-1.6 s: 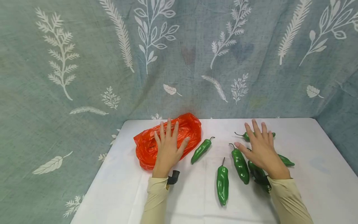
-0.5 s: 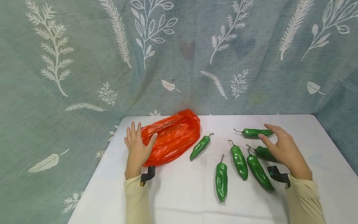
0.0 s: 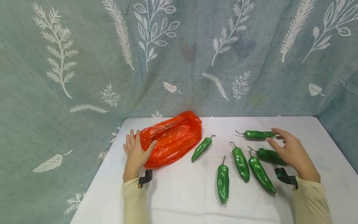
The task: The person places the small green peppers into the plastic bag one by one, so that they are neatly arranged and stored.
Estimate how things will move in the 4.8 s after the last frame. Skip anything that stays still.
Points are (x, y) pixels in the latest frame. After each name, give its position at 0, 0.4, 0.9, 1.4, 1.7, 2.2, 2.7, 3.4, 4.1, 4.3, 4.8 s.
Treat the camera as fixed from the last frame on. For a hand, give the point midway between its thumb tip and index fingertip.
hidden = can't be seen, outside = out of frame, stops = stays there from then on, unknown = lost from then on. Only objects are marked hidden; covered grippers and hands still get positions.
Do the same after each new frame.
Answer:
green pepper: (271, 156) (271, 156) (271, 156) (271, 156) (271, 156) (271, 157) (270, 158) (267, 154) (265, 148) (262, 147) (247, 141)
left hand: (141, 135) (138, 141) (142, 147) (142, 146) (143, 146) stops
right hand: (261, 134) (264, 139) (266, 143) (266, 150) (268, 151) (269, 154) (268, 155) (264, 152) (262, 145) (260, 144) (247, 136)

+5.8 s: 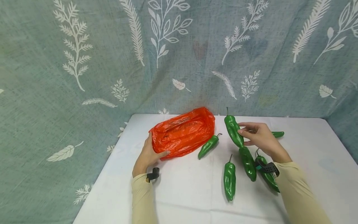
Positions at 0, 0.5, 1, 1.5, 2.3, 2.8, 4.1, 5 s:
green pepper: (234, 131) (221, 130) (208, 130) (196, 128) (184, 131) (179, 132) (172, 138) (167, 141)
right hand: (230, 128) (218, 127) (205, 126) (193, 126) (180, 128) (175, 130) (168, 135) (165, 140)

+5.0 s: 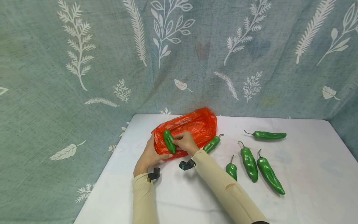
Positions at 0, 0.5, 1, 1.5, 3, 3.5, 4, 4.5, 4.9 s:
right hand: (166, 140) (166, 141) (166, 141) (167, 138) (188, 125) (210, 124) (238, 129) (263, 137) (271, 141)

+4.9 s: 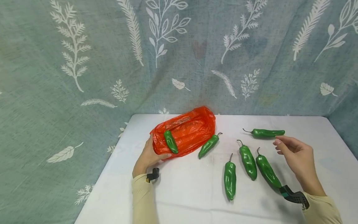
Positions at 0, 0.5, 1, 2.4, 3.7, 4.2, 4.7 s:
right hand: (269, 139) (267, 143) (264, 148) (259, 160) (257, 165) stops

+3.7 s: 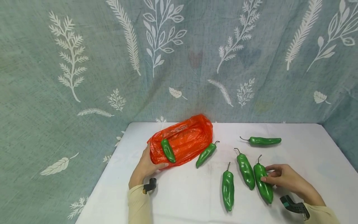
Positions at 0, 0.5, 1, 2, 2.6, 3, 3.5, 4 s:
green pepper: (263, 184) (264, 182) (264, 181) (265, 165) (257, 157) (250, 153) (242, 149) (233, 146)
right hand: (255, 172) (255, 172) (257, 172) (260, 157) (252, 150) (245, 145) (236, 142) (227, 139)

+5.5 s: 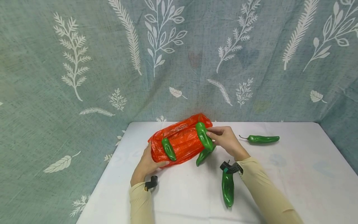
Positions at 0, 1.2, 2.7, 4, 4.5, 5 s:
green pepper: (205, 138) (188, 136) (178, 144) (175, 147) stops
right hand: (200, 131) (184, 132) (175, 140) (172, 144) stops

